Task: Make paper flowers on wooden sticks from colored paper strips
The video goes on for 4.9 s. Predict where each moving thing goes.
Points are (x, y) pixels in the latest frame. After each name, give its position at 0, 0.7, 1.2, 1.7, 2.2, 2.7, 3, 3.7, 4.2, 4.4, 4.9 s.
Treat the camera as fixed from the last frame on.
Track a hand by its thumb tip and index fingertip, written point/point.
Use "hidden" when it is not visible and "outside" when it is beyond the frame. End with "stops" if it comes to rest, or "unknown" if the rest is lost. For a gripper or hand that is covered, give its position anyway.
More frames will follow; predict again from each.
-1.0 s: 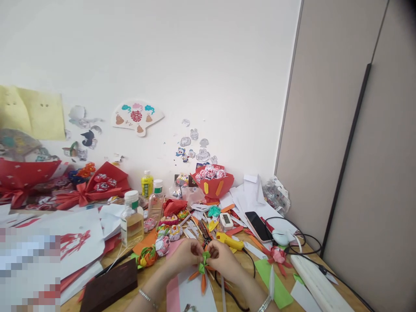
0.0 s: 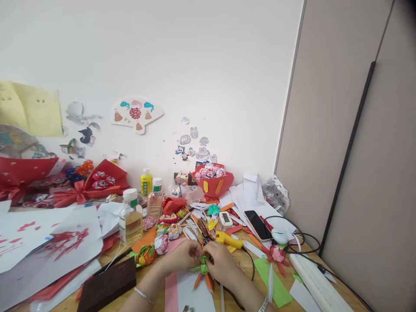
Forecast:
orange and green paper flower on a wooden stick: (203, 267) (202, 260) (205, 255) (204, 261) (202, 261) (201, 261) (201, 261) (207, 244) (208, 246) (207, 248) (209, 251)
left hand: (199, 265)/(200, 260) (206, 249)/(197, 251) (207, 257)/(211, 248) (206, 250)/(209, 248) (204, 245)/(198, 248) (199, 250)/(200, 249) (199, 250)/(200, 249) (208, 235)/(201, 240) (208, 245)/(202, 242) (204, 248)/(206, 233) (208, 245)/(203, 241)
right hand: (210, 259)/(202, 260) (207, 254)/(195, 254) (209, 251)/(201, 246) (209, 254)/(202, 251) (204, 255)/(198, 257) (204, 261)/(200, 259) (204, 261)/(199, 261) (213, 236)/(214, 233) (212, 239)/(212, 237) stops

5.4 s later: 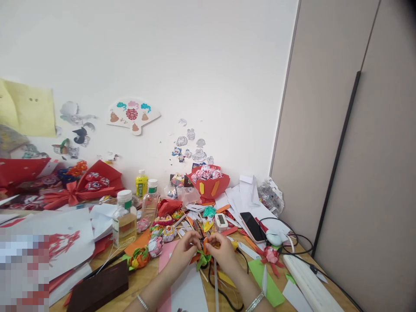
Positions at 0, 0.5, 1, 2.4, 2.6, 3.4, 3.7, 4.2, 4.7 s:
left hand: (198, 249)/(201, 240) (200, 250)/(205, 249) (202, 246)/(204, 244) (194, 256)/(202, 246) (195, 255)/(200, 251) (197, 253)/(202, 244) (198, 252)/(203, 247) (201, 253)/(201, 250) (201, 254)/(201, 253)

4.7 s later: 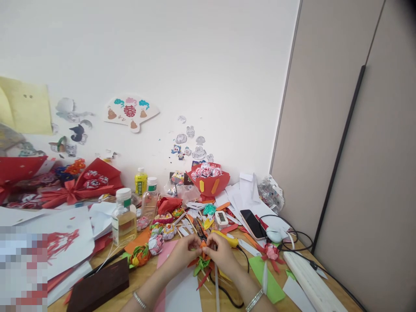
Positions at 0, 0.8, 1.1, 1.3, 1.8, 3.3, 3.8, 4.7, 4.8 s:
left hand: (201, 251)/(202, 250) (202, 258)/(200, 255) (199, 258)/(199, 256) (198, 261)/(200, 258) (202, 252)/(203, 251) (204, 241)/(201, 245) (206, 244)/(202, 246) (197, 256)/(202, 259) (197, 257)/(203, 258)
right hand: (206, 249)/(208, 248) (205, 257)/(205, 252) (207, 261)/(203, 254) (206, 263)/(204, 257) (207, 260)/(202, 255) (210, 253)/(201, 252) (212, 254)/(202, 254) stops

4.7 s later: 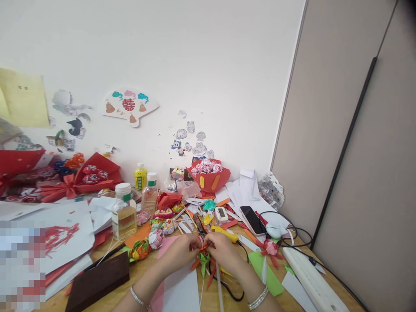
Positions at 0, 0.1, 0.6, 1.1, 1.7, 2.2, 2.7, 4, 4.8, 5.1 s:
left hand: (197, 251)/(202, 254) (197, 252)/(202, 253) (196, 248)/(200, 252) (198, 251)/(202, 254) (200, 242)/(201, 246) (205, 239)/(201, 244) (203, 237)/(199, 243) (199, 235)/(197, 242) stops
right hand: (211, 249)/(203, 250) (211, 248)/(203, 249) (209, 250)/(202, 248) (210, 254)/(202, 251) (211, 253)/(200, 250) (208, 251)/(198, 248) (209, 248)/(198, 250) (206, 254)/(195, 250) (200, 259)/(195, 249) (200, 259)/(194, 248)

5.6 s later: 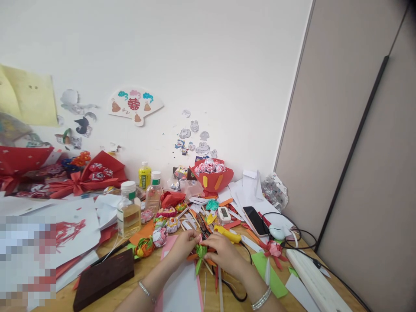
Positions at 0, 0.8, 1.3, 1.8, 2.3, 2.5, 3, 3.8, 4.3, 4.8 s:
orange and green paper flower on a wooden stick: (201, 250) (201, 246) (202, 245) (205, 238) (208, 244) (208, 247) (205, 246) (207, 244) (207, 243) (205, 253)
left hand: (204, 236)/(199, 241) (203, 229)/(198, 237) (205, 229)/(200, 236) (203, 224)/(201, 231) (207, 232)/(199, 243) (209, 234)/(200, 241) (206, 230)/(201, 241) (208, 234)/(205, 236) (207, 236)/(206, 234) (207, 244)/(201, 244)
right hand: (204, 254)/(197, 246) (206, 251)/(200, 235) (207, 251)/(199, 237) (211, 229)/(211, 229) (209, 234)/(208, 234) (207, 238)/(206, 238) (209, 238)/(205, 233) (208, 237)/(211, 234) (209, 237)/(211, 234) (203, 246)/(209, 242)

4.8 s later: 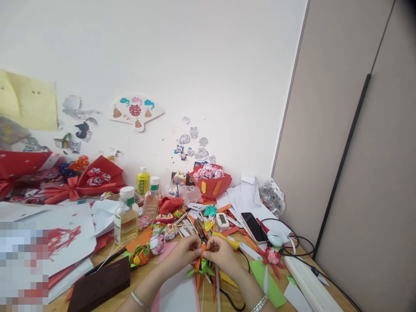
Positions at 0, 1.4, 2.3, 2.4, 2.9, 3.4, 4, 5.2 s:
orange and green paper flower on a wooden stick: (203, 261) (203, 266) (202, 270) (203, 269) (204, 266) (205, 260) (201, 253) (199, 259)
left hand: (205, 252)/(200, 252) (198, 260)/(198, 259) (196, 264)/(200, 266) (196, 264)/(199, 265) (199, 259)/(201, 261) (202, 247)/(204, 241) (205, 237)/(197, 246) (202, 239)/(196, 248)
right hand: (202, 254)/(207, 250) (204, 260)/(203, 254) (208, 264)/(201, 261) (208, 263)/(201, 261) (207, 259)/(202, 256) (209, 253)/(203, 251) (205, 248)/(199, 246) (198, 256)/(196, 256)

